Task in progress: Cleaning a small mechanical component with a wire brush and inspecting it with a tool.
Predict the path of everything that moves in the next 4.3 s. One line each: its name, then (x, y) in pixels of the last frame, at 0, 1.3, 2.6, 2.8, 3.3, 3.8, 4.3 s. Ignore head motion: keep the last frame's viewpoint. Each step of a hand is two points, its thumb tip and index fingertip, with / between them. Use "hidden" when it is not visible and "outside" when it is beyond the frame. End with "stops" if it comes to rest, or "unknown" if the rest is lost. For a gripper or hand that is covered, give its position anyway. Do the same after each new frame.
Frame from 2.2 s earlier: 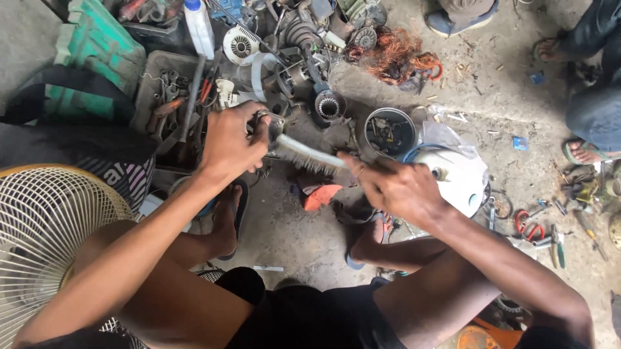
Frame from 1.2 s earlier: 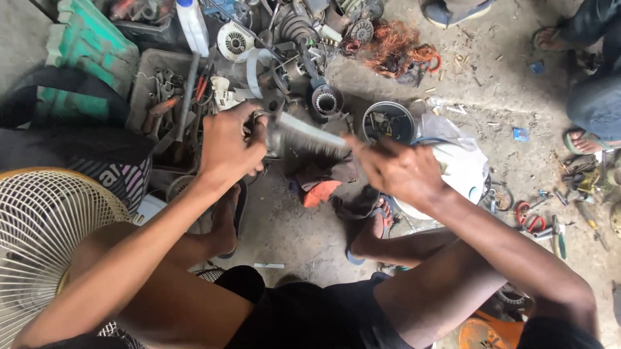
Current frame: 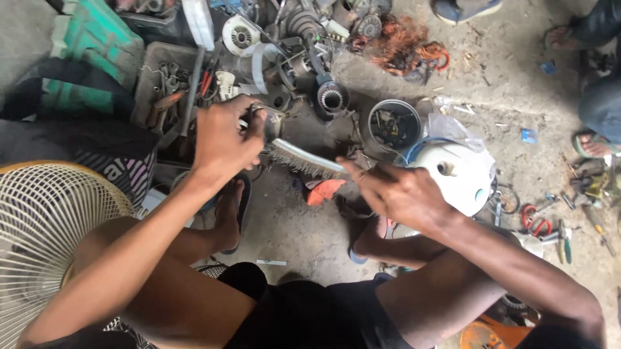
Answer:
wire brush with yellow handle: (318, 162) (319, 152) (320, 159) (330, 138) (322, 153) (333, 131) (346, 133)
small square metal cover: (267, 124) (263, 113) (267, 120) (275, 140) (269, 121) (275, 132) (304, 138)
left hand: (258, 120)/(265, 118) (250, 108)/(256, 100) (255, 112)/(264, 109) (264, 126)/(273, 120) (256, 114)/(260, 108) (263, 118)/(270, 113) (296, 126)/(298, 119)
right hand: (366, 178)/(345, 167) (359, 163)/(346, 156) (370, 175)/(348, 162) (375, 153)/(359, 143) (368, 163)/(351, 157) (378, 147)/(362, 137) (372, 159)/(370, 113)

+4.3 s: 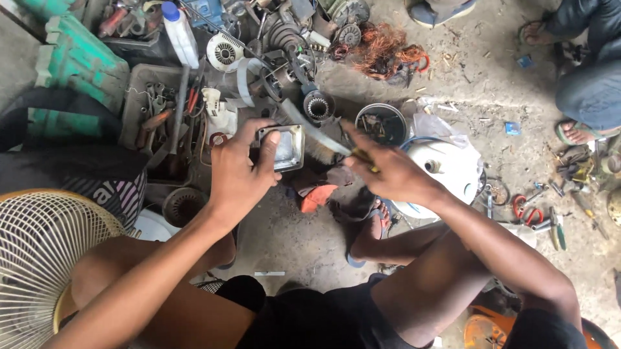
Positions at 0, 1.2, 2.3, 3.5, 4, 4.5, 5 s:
wire brush with yellow handle: (325, 140) hidden hidden (409, 88) (406, 71) (377, 78) (355, 75)
small square metal cover: (282, 147) (329, 170) (355, 177) (395, 126) (392, 122) (381, 125) (377, 124)
left hand: (274, 137)/(276, 129) (313, 168)/(307, 147) (333, 177)/(330, 171) (364, 121)/(367, 111) (373, 109)/(372, 97) (368, 105)/(372, 99) (376, 111)/(378, 100)
right hand: (352, 164)/(347, 119) (358, 181)/(355, 182) (380, 186)/(379, 171) (419, 144)/(415, 148) (414, 138)/(417, 158) (391, 142)/(398, 166) (378, 144)/(387, 168)

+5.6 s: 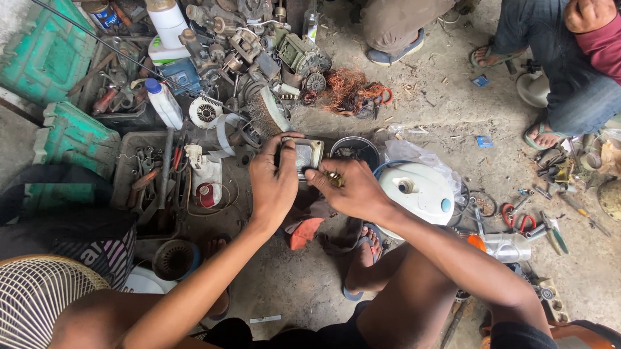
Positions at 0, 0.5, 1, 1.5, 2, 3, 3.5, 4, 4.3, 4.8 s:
wire brush with yellow handle: (276, 118) (302, 126) (262, 169) (240, 172) (243, 176) (249, 183) (251, 188) (249, 185) (250, 189) (251, 181)
small square metal cover: (304, 157) (256, 137) (207, 170) (211, 168) (219, 166) (224, 173) (222, 177) (223, 174) (222, 175) (231, 177)
left hand: (290, 146)/(304, 139) (249, 137)/(252, 116) (162, 150)/(193, 149) (182, 154)/(210, 140) (189, 154)/(220, 140) (199, 160)/(220, 152) (198, 164)/(219, 159) (202, 159)/(222, 153) (199, 158)/(217, 155) (212, 162)/(230, 157)
right hand: (308, 171)/(323, 191) (322, 159)/(315, 153) (301, 187)/(287, 172) (278, 191)/(268, 180) (280, 193)/(270, 184) (287, 197)/(277, 189) (290, 199)/(275, 192) (287, 201)/(277, 194) (289, 206)/(284, 203) (284, 200)/(279, 194)

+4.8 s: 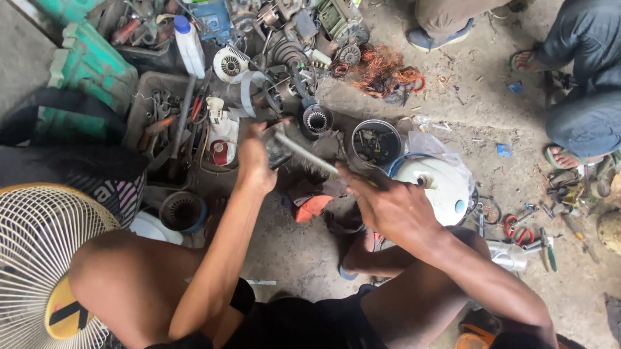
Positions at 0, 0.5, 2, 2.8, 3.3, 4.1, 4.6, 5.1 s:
left hand: (259, 125)/(278, 124) (261, 130)/(275, 134) (253, 127)/(266, 130) (256, 130)/(269, 132) (249, 126)/(261, 130) (252, 127)/(266, 131) (256, 127)/(263, 131) (247, 132)/(259, 135)
right hand: (350, 188)/(342, 179) (357, 184)/(344, 169) (354, 187)/(342, 173) (352, 189)/(339, 174) (352, 187)/(339, 174) (358, 195)/(346, 186) (350, 181)/(336, 166) (353, 183)/(343, 168)

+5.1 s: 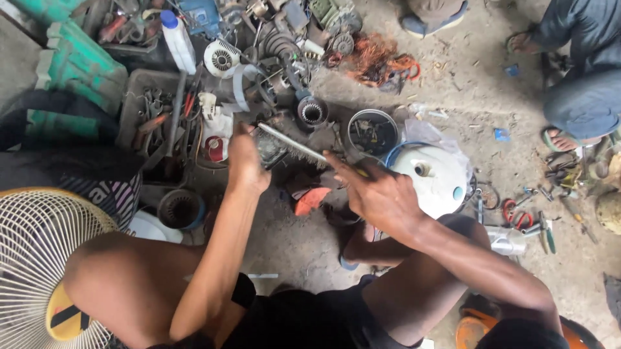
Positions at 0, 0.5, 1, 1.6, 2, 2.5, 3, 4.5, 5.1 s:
wire brush with yellow handle: (303, 148) (304, 159) (305, 160) (308, 163) (313, 153) (339, 121) (325, 107) (407, 90) (386, 93)
small square metal cover: (269, 146) (258, 143) (255, 143) (250, 145) (269, 152) (291, 151) (323, 158) (382, 140) (367, 141)
brown and orange rag: (310, 193) (310, 193) (310, 193) (310, 193) (310, 193) (310, 193) (310, 193) (318, 188) (308, 176)
left hand: (234, 130)/(246, 132) (238, 119)/(253, 119) (239, 117)/(249, 117) (234, 120)/(251, 119) (254, 128)/(263, 129) (267, 128)/(285, 126) (298, 134)/(327, 132) (315, 201)/(306, 177) (299, 154)/(293, 149)
right hand: (341, 176)/(330, 161) (348, 184)/(333, 173) (348, 186)/(333, 174) (347, 188)/(333, 177) (351, 177)/(337, 163) (352, 157)/(339, 126) (339, 161)/(337, 171) (403, 135)/(405, 133) (388, 138)/(386, 135)

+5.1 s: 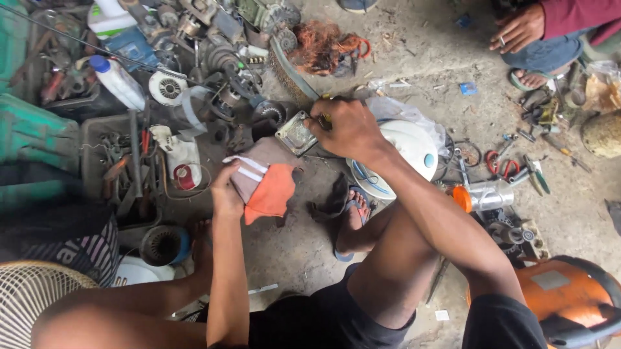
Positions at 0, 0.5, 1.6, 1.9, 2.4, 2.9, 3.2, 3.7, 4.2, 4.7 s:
wire brush with yellow handle: (299, 80) (299, 82) (291, 94) (263, 114) (257, 119) (236, 135) (236, 131) (247, 106) (252, 103) (234, 114)
small square metal cover: (297, 133) (298, 130) (295, 146) (286, 153) (270, 165) (259, 173) (253, 177) (256, 171) (258, 165) (246, 177)
brown and orange rag: (264, 180) (269, 201) (289, 213) (288, 214) (269, 223) (265, 221) (264, 225) (266, 216) (259, 216) (265, 233)
left hand: (242, 163)/(237, 159) (266, 195)/(263, 191) (245, 164)/(246, 153) (282, 173)/(267, 174) (245, 179)/(246, 162) (253, 176)/(229, 180) (235, 177)/(229, 169) (251, 178)/(239, 176) (254, 182)/(248, 175) (247, 176)/(238, 183)
right hand: (315, 124)/(315, 121) (313, 121)/(315, 116) (308, 140)/(309, 136) (284, 164)/(289, 163) (278, 156)/(288, 164) (259, 176)/(272, 183) (264, 187)/(266, 179) (268, 160)/(272, 157) (272, 157)/(275, 151) (262, 171)/(268, 166)

